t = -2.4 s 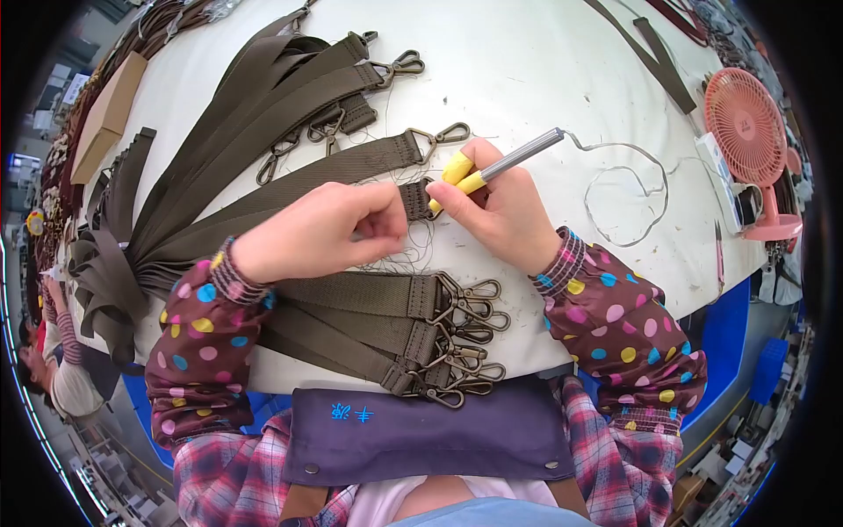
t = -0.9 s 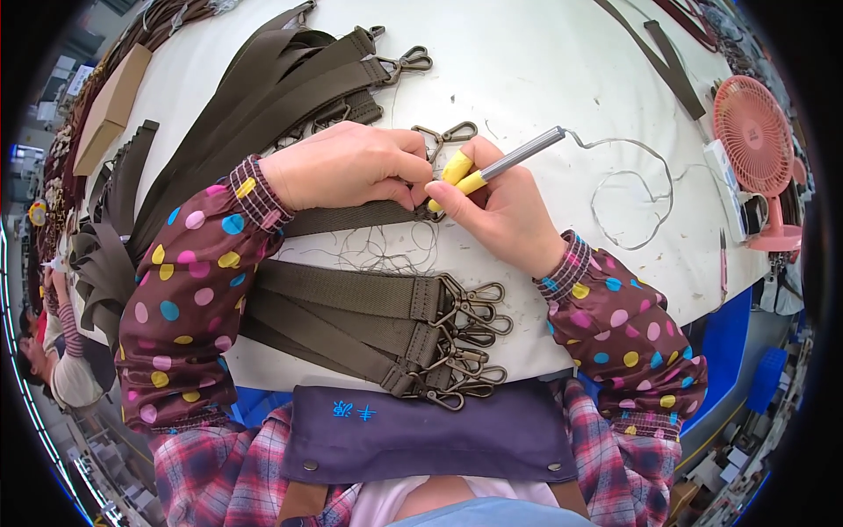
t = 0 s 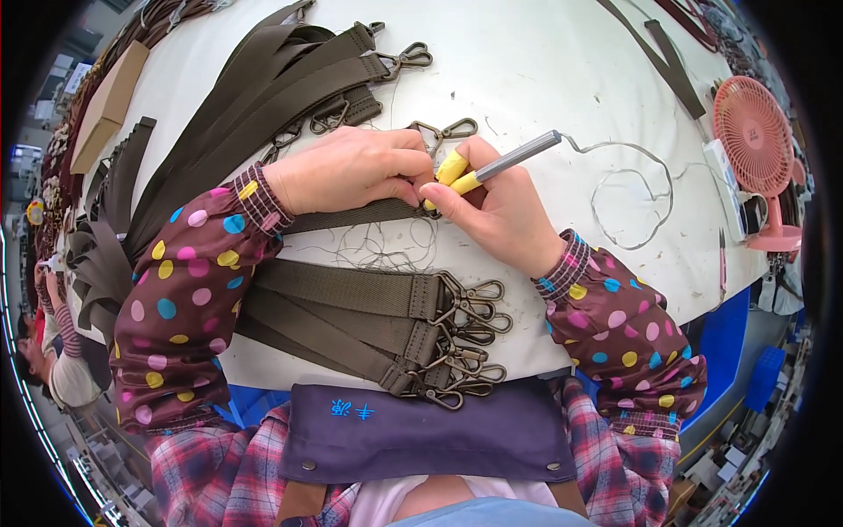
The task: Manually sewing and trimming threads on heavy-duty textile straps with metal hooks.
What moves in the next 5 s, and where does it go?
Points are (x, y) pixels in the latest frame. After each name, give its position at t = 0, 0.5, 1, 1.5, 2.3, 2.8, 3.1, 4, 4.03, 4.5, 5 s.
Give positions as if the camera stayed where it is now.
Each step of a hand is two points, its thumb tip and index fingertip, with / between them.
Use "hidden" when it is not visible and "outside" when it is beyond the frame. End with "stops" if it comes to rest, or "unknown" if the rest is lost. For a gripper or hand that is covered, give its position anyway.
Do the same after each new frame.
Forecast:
yellow and silver corded thread burner pen: (494, 169) (492, 168) (495, 150) (493, 150) (496, 159) (486, 159) (487, 160) (505, 163) (503, 162) (491, 169) (494, 166)
olive webbing strap with metal hook: (395, 209) (393, 207) (399, 200) (399, 199) (400, 211) (398, 210) (399, 211) (412, 189) stops
left hand: (417, 200)/(418, 181) (414, 192)/(413, 177) (404, 173)/(397, 163) (404, 169)/(395, 160) (394, 171)/(384, 176) (393, 174)/(381, 173) (391, 170)/(381, 171) (399, 216)/(389, 192) (399, 215)/(389, 194) (397, 191)/(383, 187) (394, 192)/(381, 188)
right hand: (423, 193)/(456, 183) (422, 192)/(452, 180) (426, 164)/(458, 159) (427, 165)/(456, 158) (424, 173)/(450, 167) (417, 179)/(446, 168) (421, 178)/(442, 170) (434, 176)/(455, 166) (431, 176)/(454, 167) (422, 188)/(447, 176) unknown

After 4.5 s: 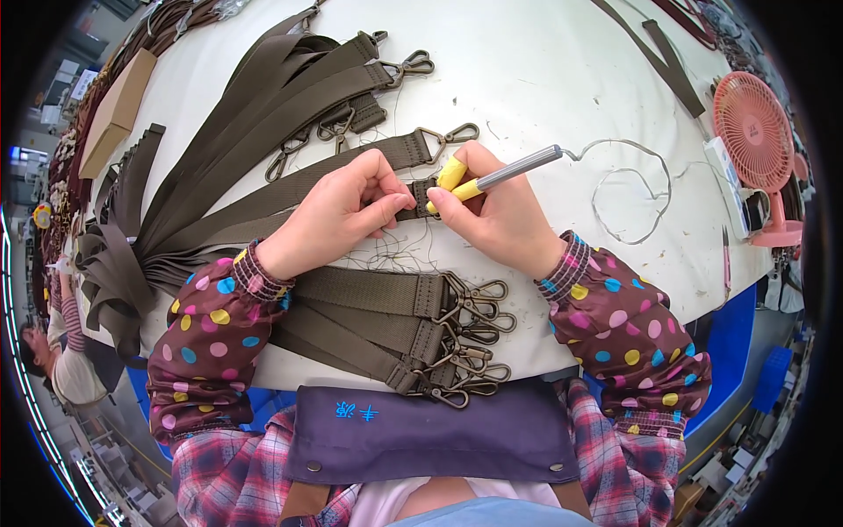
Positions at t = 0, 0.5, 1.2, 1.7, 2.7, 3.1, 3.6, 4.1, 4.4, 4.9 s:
yellow and silver corded thread burner pen: (497, 178) (500, 174) (504, 168) (499, 171) (495, 163) (529, 154) (504, 160) (506, 162) (497, 197) (489, 191)
olive webbing strap with metal hook: (418, 199) (417, 197) (405, 213) (405, 212) (408, 208) (419, 211) (415, 208) (411, 208) (413, 204) (418, 179)
left hand: (405, 200)/(391, 196) (403, 201)/(389, 197) (414, 203)/(415, 192) (415, 198)/(413, 187) (412, 183)/(404, 175) (430, 184)/(419, 172) (419, 182)/(405, 178) (414, 182)/(402, 175) (415, 229)/(412, 185) (408, 186)/(393, 188)

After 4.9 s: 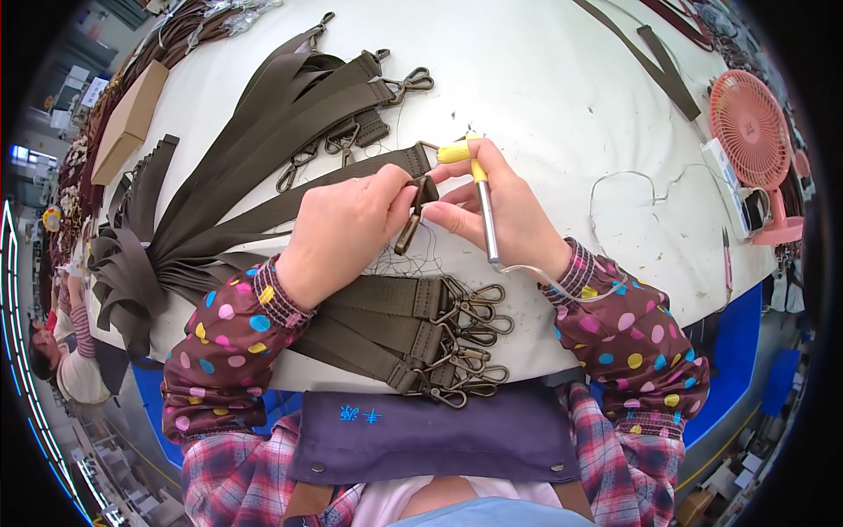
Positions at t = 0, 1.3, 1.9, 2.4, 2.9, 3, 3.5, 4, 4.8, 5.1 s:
yellow and silver corded thread burner pen: (485, 200) (511, 199) (503, 177) (500, 179) (507, 170) (505, 174) (499, 180) (497, 183) (500, 169) (498, 169)
olive webbing strap with metal hook: (418, 191) (386, 354) stops
olive webbing strap with metal hook: (395, 162) (422, 208) (422, 210) (423, 210) (418, 211) (416, 216) (404, 221) (403, 221) (410, 214) (412, 214)
left hand: (409, 197)/(394, 199) (420, 233)/(411, 211) (411, 218)/(399, 208) unknown
right hand: (429, 206)/(448, 161) (460, 172)/(457, 162) (446, 199)/(463, 189) (445, 202)/(462, 188) (448, 192)/(464, 182) (447, 193)/(465, 182) (440, 204)/(461, 193) (436, 206)/(461, 195) (440, 183)/(465, 173) (440, 182)/(464, 172)

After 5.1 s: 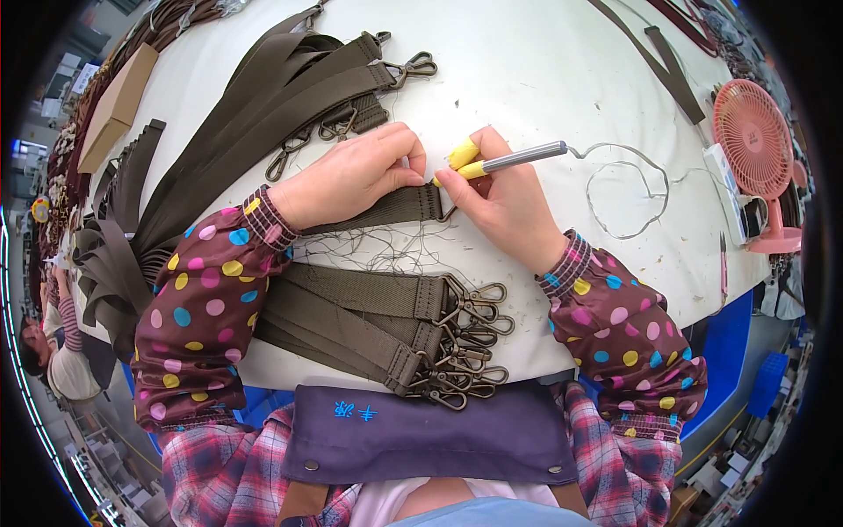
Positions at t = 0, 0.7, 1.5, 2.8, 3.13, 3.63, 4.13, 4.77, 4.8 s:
yellow and silver corded thread burner pen: (501, 162) (494, 163) (491, 163) (504, 181) (500, 182) (497, 182) (507, 180) stops
left hand: (412, 177)/(407, 168) (410, 182)/(393, 173) (410, 169)/(395, 168) (401, 222)/(391, 204) (409, 197)/(393, 195) (406, 190)/(392, 187) (411, 205)/(415, 192) (421, 191)/(415, 182) (419, 188)/(412, 181)
right hand: (439, 174)/(464, 164) (433, 177)/(454, 165) (431, 178)/(453, 165) (440, 196)/(461, 181) (438, 200)/(452, 186) (436, 202)/(450, 187) (444, 197)/(462, 185) stops

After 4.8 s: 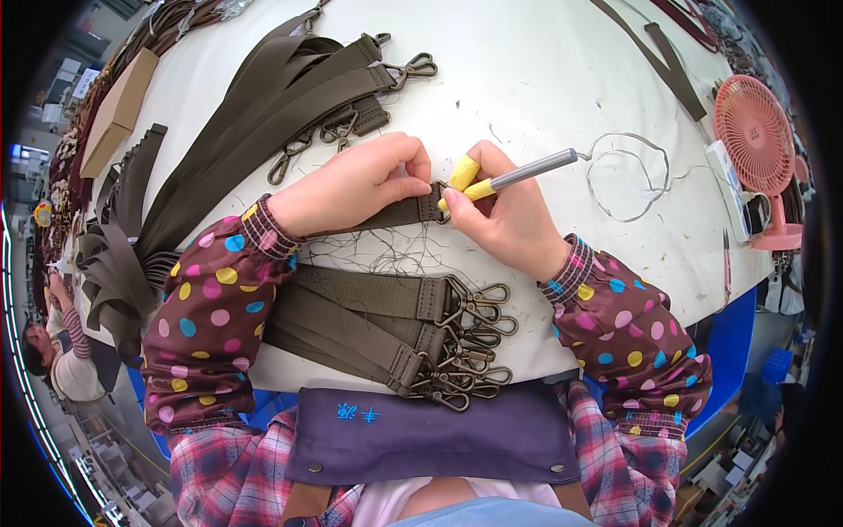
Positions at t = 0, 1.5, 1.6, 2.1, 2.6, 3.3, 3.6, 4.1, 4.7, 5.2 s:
yellow and silver corded thread burner pen: (508, 178) (516, 171) (510, 173) (507, 187) (503, 201) (506, 200) (514, 193) (507, 187) (524, 173) (516, 168)
olive webbing strap with metal hook: (412, 209) (412, 206) (411, 206) (412, 206) (412, 212) (399, 312) stops
olive webbing strap with metal hook: (352, 84) (352, 84) (352, 84) (352, 84) (352, 84) (364, 80) (372, 83) (402, 201) (425, 208) (423, 200)
left hand: (423, 190)/(416, 182) (421, 175)/(407, 172) (420, 174)/(407, 172) (425, 176)/(412, 173) (422, 229)/(409, 187) (359, 127)/(349, 105) (372, 98)/(351, 68) (407, 224)/(386, 178) (430, 221)/(428, 192) (410, 203)/(402, 199)
right hand: (446, 197)/(461, 187) (454, 175)/(474, 166) (448, 180)/(469, 169) unknown

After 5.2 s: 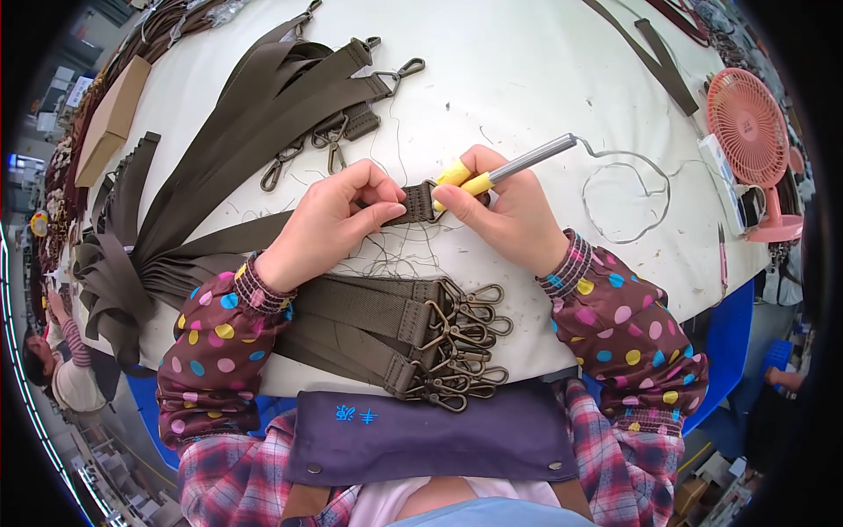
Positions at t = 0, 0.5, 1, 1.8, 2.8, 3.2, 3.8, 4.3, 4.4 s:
yellow and silver corded thread burner pen: (506, 170) (496, 173) (496, 173) (502, 168) (497, 173) (498, 160) (500, 160) (495, 156) (494, 156)
olive webbing strap with metal hook: (412, 204) (414, 204) (416, 203) (396, 213) (394, 210) (400, 205) stops
right hand: (439, 195)/(447, 185) (432, 195)/(458, 185) (434, 196)/(457, 188) (436, 189)/(458, 181) (428, 196)/(453, 183) (432, 174)/(459, 164) (433, 173)/(461, 165) (430, 170)/(454, 163) (430, 172)/(453, 164)

